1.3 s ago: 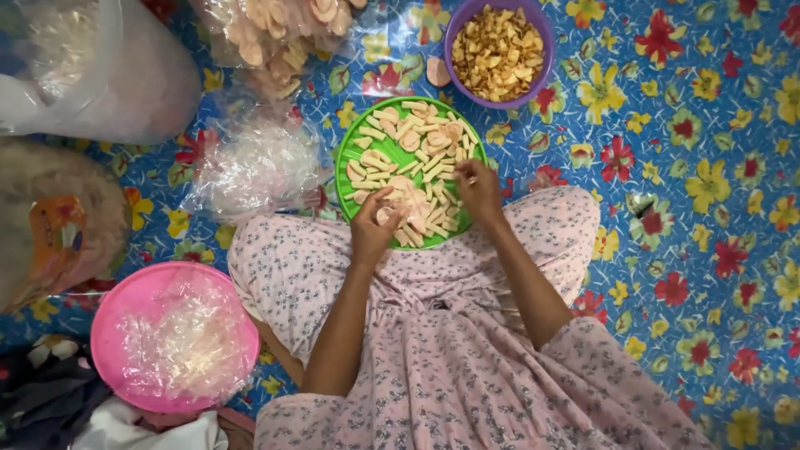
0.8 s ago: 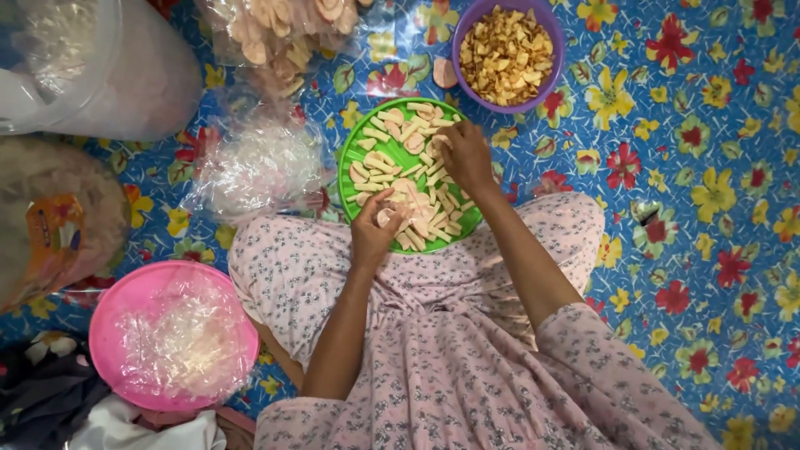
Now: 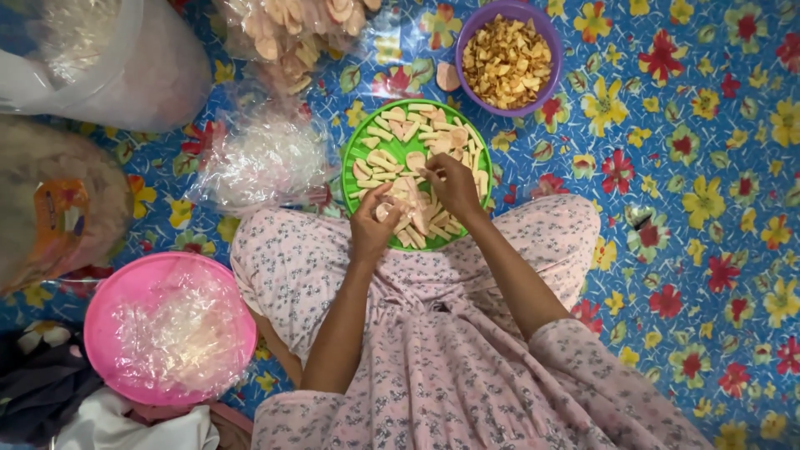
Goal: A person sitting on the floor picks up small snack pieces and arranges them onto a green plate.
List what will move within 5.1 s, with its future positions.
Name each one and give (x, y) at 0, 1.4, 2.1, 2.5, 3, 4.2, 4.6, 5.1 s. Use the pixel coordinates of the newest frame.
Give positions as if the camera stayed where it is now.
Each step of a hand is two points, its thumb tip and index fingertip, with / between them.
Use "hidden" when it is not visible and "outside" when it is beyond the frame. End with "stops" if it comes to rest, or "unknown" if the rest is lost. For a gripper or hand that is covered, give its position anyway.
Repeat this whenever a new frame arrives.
small clear plastic snack bag: (405, 202) (413, 213) (413, 222) (413, 215) (421, 203) hidden hidden hidden
left hand: (402, 209)/(390, 181) (415, 223)/(406, 202) (410, 217)/(406, 206) (406, 209)/(406, 207) (409, 200)/(408, 196) (234, 132)/(226, 123) (290, 135)/(266, 118) (285, 125)/(270, 105)
right hand: (422, 175)/(426, 168) (425, 208)/(430, 205) (417, 215)/(419, 207) (422, 214)/(426, 212) (437, 205)/(437, 206) (431, 204)/(431, 196) stops

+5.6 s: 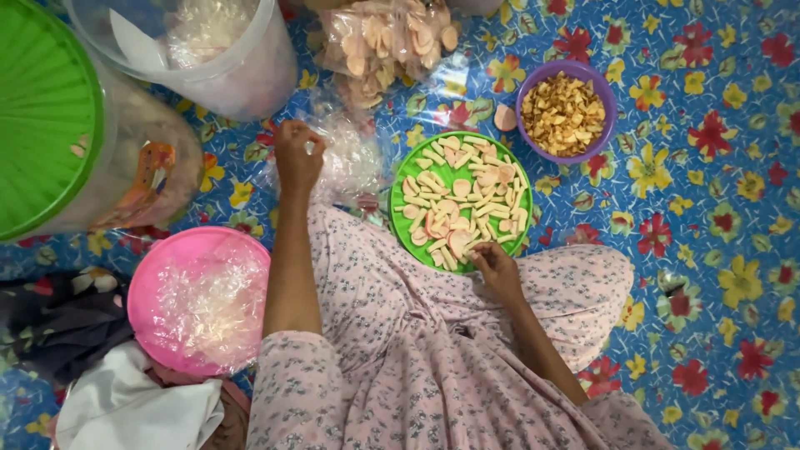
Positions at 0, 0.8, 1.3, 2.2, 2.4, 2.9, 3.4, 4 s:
small clear plastic snack bag: (322, 153) (366, 188) (428, 234) (446, 233) (451, 230) (453, 243) stops
empty clear plastic bag: hidden hidden hidden (434, 226) (417, 217) (355, 179) hidden hidden
left hand: (324, 146)/(319, 147) (356, 146)/(349, 157) (399, 192)/(397, 199) (429, 228)/(423, 208) (406, 214)/(405, 209) (367, 198)/(353, 178) (437, 239)/(436, 232) (440, 237)/(435, 234)
right hand: (471, 256)/(472, 249) (475, 251)/(473, 241) (452, 233)/(451, 228) (479, 228)/(478, 229) (489, 227)/(490, 229) (472, 235)/(472, 235) (464, 267)/(467, 250) (489, 265)/(490, 258)

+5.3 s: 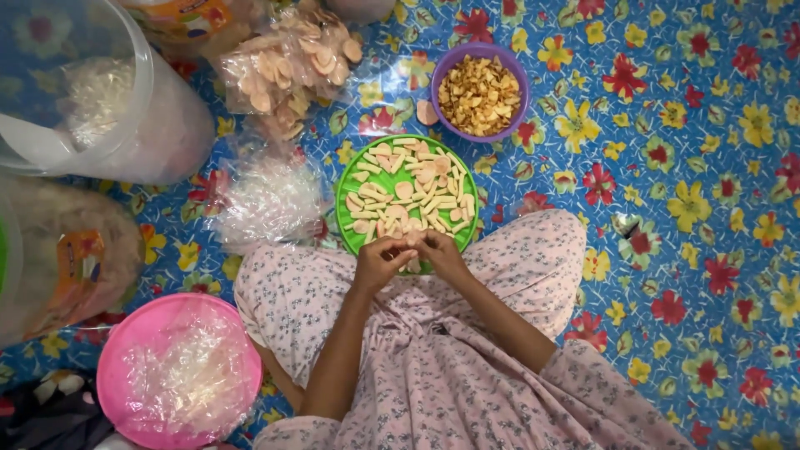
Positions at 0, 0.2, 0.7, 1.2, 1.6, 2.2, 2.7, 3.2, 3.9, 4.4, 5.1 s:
small clear plastic snack bag: (411, 247) (410, 245) (411, 244) (405, 245) (405, 243) (415, 244) (409, 242) (403, 243) (387, 229) (393, 221) (400, 232)
round pink cracker: (404, 190) (404, 190) (404, 190) (404, 190) (404, 190) (404, 190) (404, 190) (404, 190) (399, 189) (407, 206) hidden
left hand: (413, 256)/(408, 245) (408, 252)/(407, 246) (399, 246)/(396, 243) (392, 239)/(390, 227) (389, 244)/(371, 215) (414, 262)/(404, 237) (409, 259)/(402, 235) (398, 244)/(393, 236) (379, 228)/(372, 224) (380, 227)/(373, 222) (396, 239)/(386, 225)
right hand: (413, 242)/(415, 246) (413, 244)/(416, 245) (426, 239)/(429, 240) (429, 244)/(423, 244) (436, 249)/(427, 247) (430, 251)/(421, 251) (425, 249)/(413, 246) (419, 245)/(411, 238) (408, 191)/(398, 179) (414, 209)/(418, 199) (410, 233)/(411, 222)

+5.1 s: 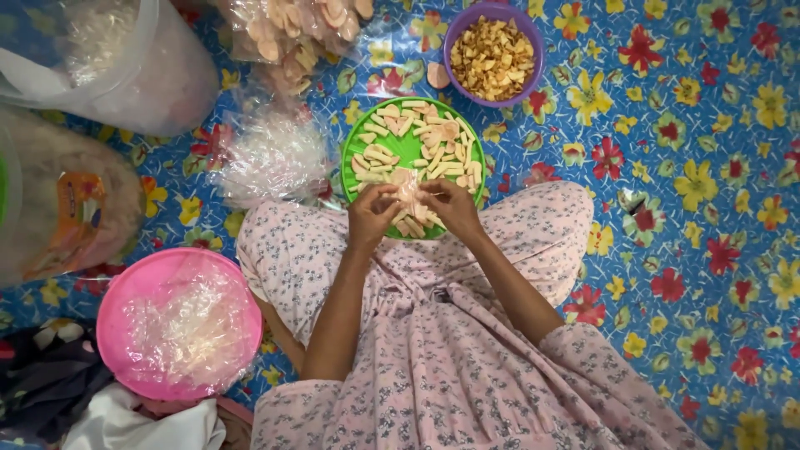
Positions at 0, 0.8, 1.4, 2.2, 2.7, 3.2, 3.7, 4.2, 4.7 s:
small clear plastic snack bag: (410, 196) (413, 196) (392, 189) (410, 190) (417, 192) (418, 192) (418, 191) (390, 186) (392, 188)
left hand: (406, 204)/(397, 188) (407, 207)/(401, 192) (378, 189)/(371, 179) (394, 194)/(388, 184) (410, 202)/(405, 187) (416, 209)/(409, 186) (408, 202)/(397, 172) (375, 192)/(360, 170) (383, 192)/(367, 173)
right hand: (421, 198)/(422, 187) (430, 188)/(431, 187) (433, 207)/(430, 191) (441, 185)/(449, 182) (435, 190)/(441, 184) (434, 187)/(438, 182) (452, 180)/(453, 178) (432, 177)/(436, 169) (417, 220)/(421, 211)

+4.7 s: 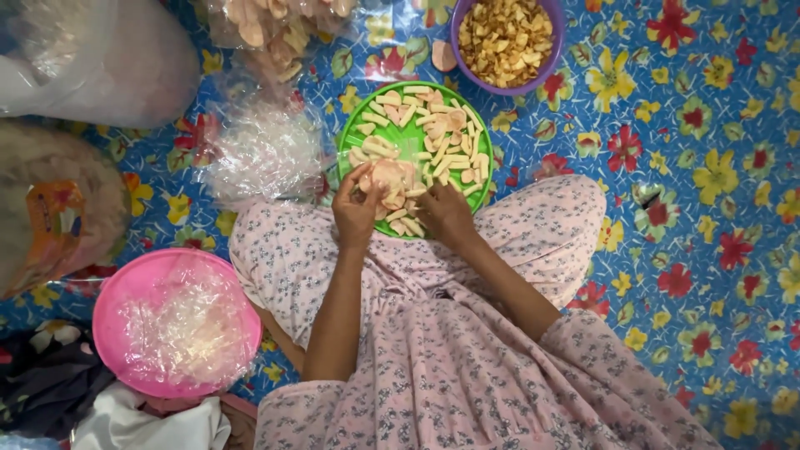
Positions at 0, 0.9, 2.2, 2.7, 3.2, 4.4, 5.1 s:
small clear plastic snack bag: (391, 181) (413, 182) (405, 202) (400, 201) (416, 214) outside hidden
left hand: (381, 186)/(366, 165) (402, 195)/(393, 173) (406, 202)/(405, 193) (404, 200)/(396, 187) (414, 211)/(406, 210) (313, 10)/outside (268, 134)/(260, 119)
right hand: (417, 213)/(421, 203) (438, 181)/(443, 175) (414, 201)/(412, 194) (413, 200)/(412, 194) (423, 214)/(433, 211) (488, 211)/(486, 202) (457, 201)/(458, 193)

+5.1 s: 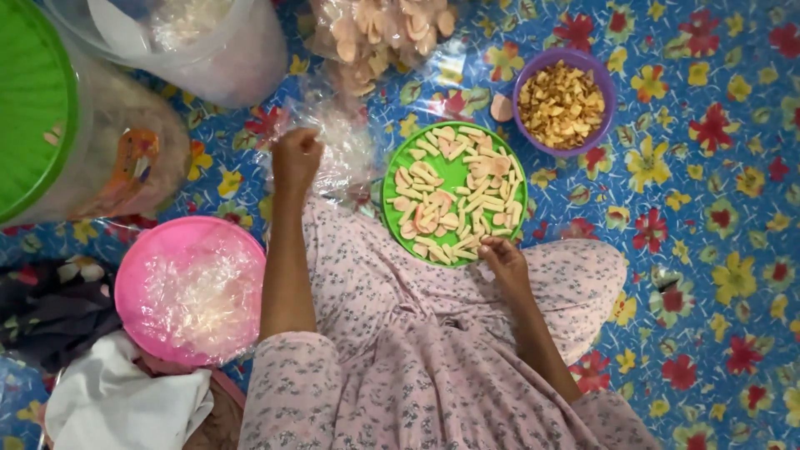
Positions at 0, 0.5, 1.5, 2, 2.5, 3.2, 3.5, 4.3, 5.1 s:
small clear plastic snack bag: hidden hidden (370, 191) (441, 243) (466, 244) (467, 242) (465, 248) (465, 245) (471, 263)
empty clear plastic bag: hidden hidden (366, 187) (436, 238) (375, 190) hidden hidden hidden hidden
left hand: (321, 149)/(318, 134) (333, 167)/(336, 162) (361, 185)/(362, 160) (428, 231)/(425, 206) (365, 193)/(358, 176) (457, 248)/(452, 207) (456, 256)/(462, 214) (449, 225)/(451, 221) (472, 257)/(468, 256)
right hand: (479, 250)/(481, 242) (478, 248)/(479, 240) (479, 254)/(480, 248) (463, 240)/(464, 235) (488, 236)/(487, 232) (480, 247)/(482, 241) (476, 249)/(476, 244) (481, 249)/(483, 244) (469, 262)/(473, 260)

